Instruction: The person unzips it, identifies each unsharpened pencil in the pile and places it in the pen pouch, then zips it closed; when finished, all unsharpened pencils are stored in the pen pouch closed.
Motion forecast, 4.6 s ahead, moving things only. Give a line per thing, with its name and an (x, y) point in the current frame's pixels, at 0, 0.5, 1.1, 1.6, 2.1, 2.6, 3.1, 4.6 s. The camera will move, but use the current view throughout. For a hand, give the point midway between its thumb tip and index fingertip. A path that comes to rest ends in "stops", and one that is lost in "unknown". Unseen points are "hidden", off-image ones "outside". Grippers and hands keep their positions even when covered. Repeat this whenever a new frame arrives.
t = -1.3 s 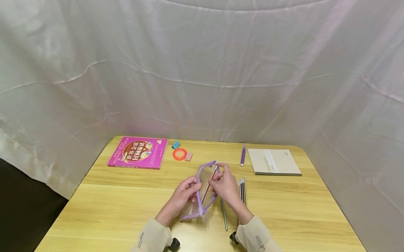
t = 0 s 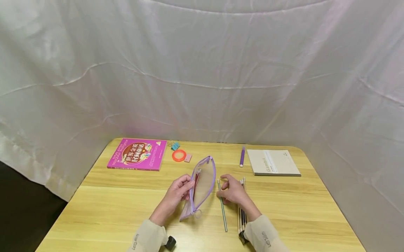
metallic green unsharpened pencil: (222, 204) (221, 204) (223, 191) (225, 181) (213, 181) (207, 185) (207, 187) hidden
left hand: (195, 184) (195, 185) (194, 185) (194, 186) (196, 188) (198, 188) (198, 188) (202, 209)
right hand: (220, 185) (221, 185) (228, 174) (231, 165) (222, 164) (212, 172) stops

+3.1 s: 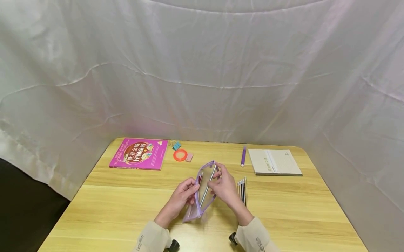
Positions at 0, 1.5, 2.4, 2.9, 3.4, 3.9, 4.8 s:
clear pen pouch with purple trim: (202, 191) (207, 190) (209, 183) (208, 183) (210, 184) (210, 182) (197, 184)
left hand: (199, 188) (202, 209) (193, 200) (190, 193) (194, 193) (194, 194) (170, 192)
right hand: (213, 173) (215, 173) (219, 175) (204, 190) (196, 198) (201, 192) (231, 178)

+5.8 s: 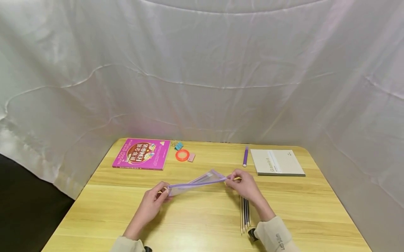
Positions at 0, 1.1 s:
right hand: (230, 181) (224, 191)

